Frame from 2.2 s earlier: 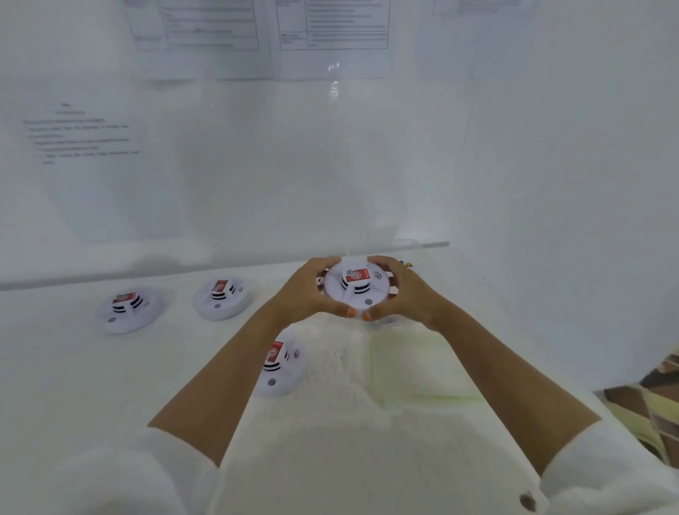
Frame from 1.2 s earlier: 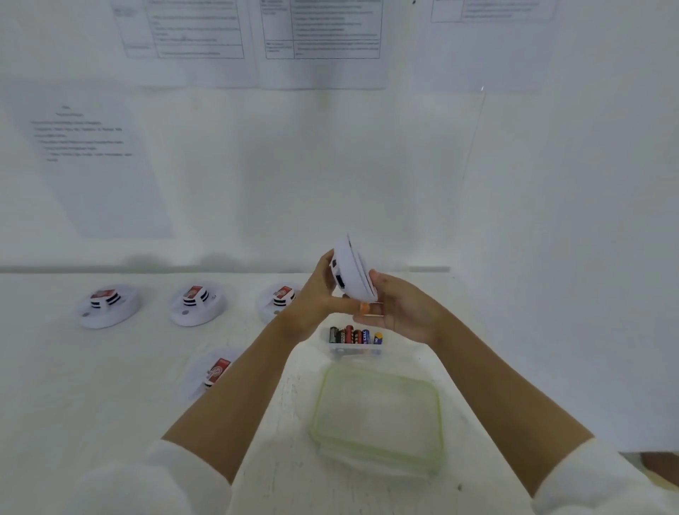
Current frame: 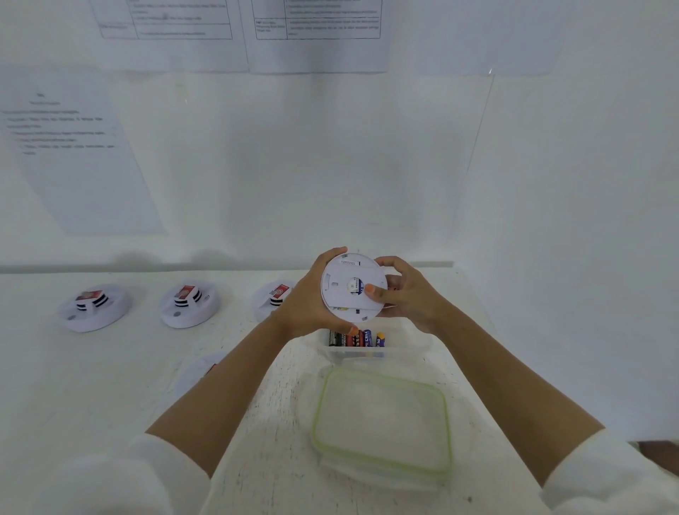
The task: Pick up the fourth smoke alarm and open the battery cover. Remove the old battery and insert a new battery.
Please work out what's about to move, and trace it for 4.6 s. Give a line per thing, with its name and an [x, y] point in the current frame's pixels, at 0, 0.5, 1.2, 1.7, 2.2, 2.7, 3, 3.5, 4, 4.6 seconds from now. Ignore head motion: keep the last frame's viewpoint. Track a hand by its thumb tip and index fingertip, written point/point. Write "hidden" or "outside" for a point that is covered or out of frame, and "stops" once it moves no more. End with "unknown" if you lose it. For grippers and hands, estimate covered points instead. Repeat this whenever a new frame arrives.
white round smoke alarm: [354, 287] [354, 283] [350, 284] [345, 284] [346, 287] [345, 286] [346, 286] [347, 288] [334, 314] [297, 385]
white battery cover plate: [354, 286] [354, 282] [350, 284] [347, 283] [348, 286] [346, 285] [348, 285] [351, 285] [371, 310] [386, 416]
left hand: [357, 332]/[349, 255] [357, 324]/[347, 253] [356, 326]/[345, 258] [354, 326]/[343, 254] [350, 325]/[343, 258] [344, 328]/[341, 259] [346, 329]/[342, 258] [348, 332]/[340, 262] [342, 367]/[325, 284] [309, 459]/[291, 345]
right hand: [364, 290]/[367, 268] [355, 306]/[352, 249] [352, 310]/[345, 264] [349, 311]/[339, 262] [350, 313]/[347, 268] [358, 310]/[347, 262] [361, 311]/[349, 260] [364, 312]/[354, 263] [389, 344]/[373, 290] [404, 458]/[389, 395]

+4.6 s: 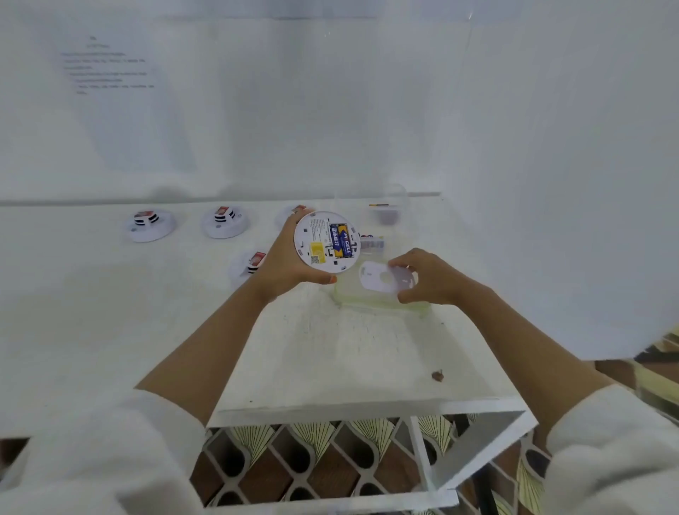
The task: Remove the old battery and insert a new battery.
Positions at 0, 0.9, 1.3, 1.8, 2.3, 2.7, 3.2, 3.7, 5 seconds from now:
white round smoke alarm: [327, 242] [351, 210] [348, 197] [343, 193] [348, 187] [344, 186] [341, 188] [352, 187] [346, 195]
blue and yellow AA battery: [345, 240] [370, 207] [363, 193] [359, 189] [369, 189] [368, 183] [381, 235] hidden hidden
blue and yellow AA battery: [335, 241] [360, 209] [356, 196] [352, 193] [358, 188] [359, 186] [356, 187] [367, 192] [393, 203]
left hand: [337, 285]/[321, 218] [355, 247]/[344, 191] [352, 228]/[341, 179] [346, 224]/[340, 177] [353, 217]/[345, 172] [348, 219]/[339, 169] [344, 217]/[335, 168] [357, 218]/[349, 168] [350, 228]/[339, 177]
right hand: [399, 299]/[388, 265] [362, 221]/[357, 198] [360, 204]/[354, 188] [354, 191]/[350, 185] [355, 202]/[354, 179] [363, 193]/[366, 177] [381, 240]/[378, 221] [363, 185]/[363, 177] [388, 197]/[394, 192]

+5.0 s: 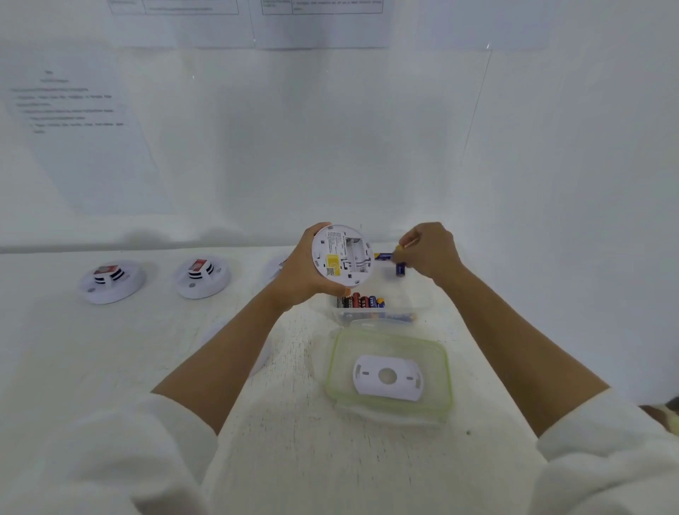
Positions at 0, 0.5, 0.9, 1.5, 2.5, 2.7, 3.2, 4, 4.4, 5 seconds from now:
white round smoke alarm: [343, 256] [341, 247] [339, 232] [336, 234] [339, 240] [338, 239] [341, 234] [338, 231] [342, 232] [336, 233]
blue and yellow AA battery: [400, 262] [388, 301] stops
blue and yellow AA battery: [384, 256] [384, 256] [377, 254] hidden [350, 224] [346, 234] [351, 230] [346, 228] [350, 228] [344, 231]
left hand: [347, 297]/[334, 232] [344, 285]/[333, 223] [341, 270]/[330, 213] [342, 267]/[329, 215] [349, 281]/[335, 219] [344, 277]/[339, 219] [347, 271]/[338, 212] [345, 268]/[332, 211] [347, 266]/[335, 211] [341, 269]/[329, 212]
right hand: [394, 257]/[401, 250] [398, 256]/[397, 249] [385, 249]/[381, 244] [379, 253]/[380, 253] [356, 226]/[353, 218] [354, 238]/[350, 227] [354, 243]/[349, 226] [396, 246]/[395, 248] [397, 249]/[396, 251] [383, 234]/[382, 227]

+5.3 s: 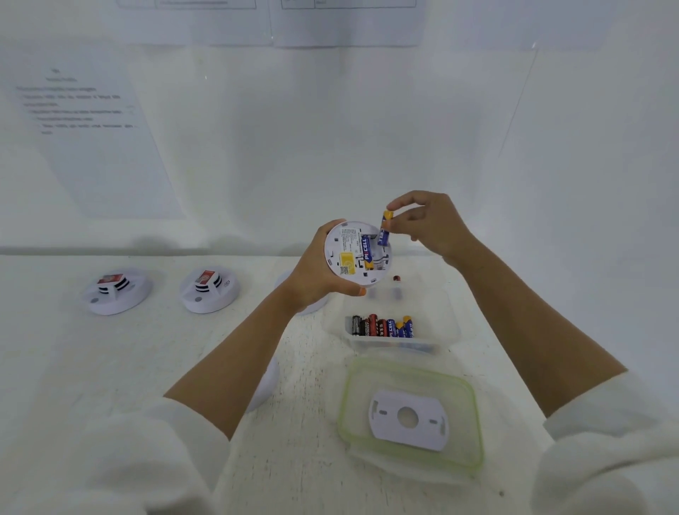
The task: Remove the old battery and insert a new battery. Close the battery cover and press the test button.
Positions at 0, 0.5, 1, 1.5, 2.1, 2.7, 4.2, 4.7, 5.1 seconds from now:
white round smoke alarm: [358, 254] [356, 251] [355, 258] [353, 303] [335, 373] [323, 371] [338, 295] [348, 279] [353, 280]
white battery cover plate: [408, 419] [408, 419] [408, 419] [408, 419] [404, 416] [405, 407] [341, 292] [350, 278] [355, 278]
blue and yellow AA battery: [367, 252] [367, 249] [367, 257] [366, 302] [348, 372] [337, 369] hidden hidden hidden
blue and yellow AA battery: [384, 228] [379, 248] [378, 256] [378, 303] [361, 374] [350, 371] hidden hidden hidden
left hand: [362, 294]/[351, 229] [362, 296]/[351, 227] [359, 304]/[349, 235] [360, 362]/[346, 272] [339, 441]/[325, 334] [325, 440]/[315, 331] [343, 346]/[343, 266] [349, 328]/[347, 254] [357, 327]/[350, 254]
right hand: [384, 225]/[388, 211] [374, 239]/[377, 233] [377, 250]/[374, 240] [376, 301]/[374, 281] [403, 413]/[402, 377] [400, 429]/[397, 383] [339, 322]/[330, 266] [347, 302]/[337, 253] [353, 303]/[347, 257]

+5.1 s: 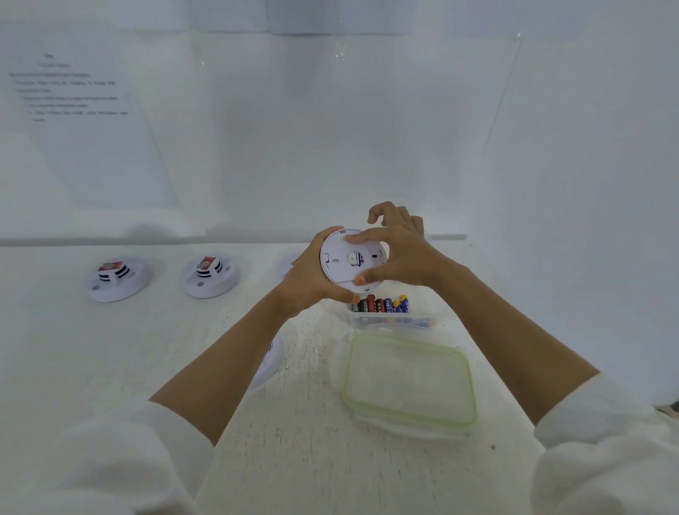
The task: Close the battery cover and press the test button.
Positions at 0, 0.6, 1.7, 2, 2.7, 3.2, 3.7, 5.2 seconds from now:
white round smoke alarm: [353, 260] [348, 259] [141, 288] [109, 318] [86, 338] [90, 339] stops
left hand: [358, 303]/[349, 236] [358, 302]/[343, 235] [136, 315]/[127, 251] [93, 343]/[101, 294] [72, 356]/[90, 307] [77, 354]/[93, 308] stops
right hand: [354, 281]/[347, 239] [343, 275]/[344, 235] [158, 293]/[173, 254] [128, 320]/[142, 282] [80, 361]/[106, 317] [88, 358]/[110, 317] [92, 355]/[118, 316] [118, 345]/[109, 315]

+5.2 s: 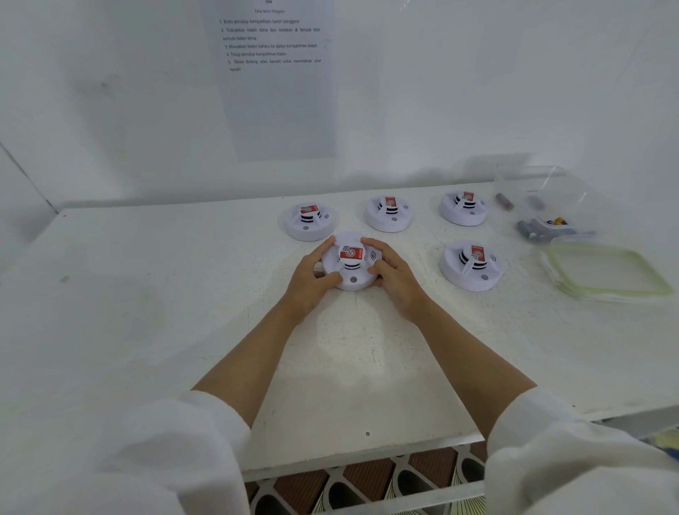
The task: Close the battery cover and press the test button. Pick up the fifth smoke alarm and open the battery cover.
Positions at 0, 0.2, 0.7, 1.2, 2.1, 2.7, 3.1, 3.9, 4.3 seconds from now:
left hand: [341, 274]/[333, 239] [341, 274]/[333, 239] [341, 274]/[333, 239] [341, 275]/[333, 239] [340, 273]/[333, 238] [343, 273]/[334, 239] [342, 284]/[335, 248] [314, 250]/[296, 225] [305, 235]/[284, 200]
right hand: [370, 265]/[361, 241] [370, 266]/[360, 242] [369, 265]/[360, 241] [370, 266]/[360, 242] [370, 266]/[360, 242] [374, 265]/[361, 242] [372, 276]/[361, 251] [366, 242]/[363, 217] [323, 229]/[327, 197]

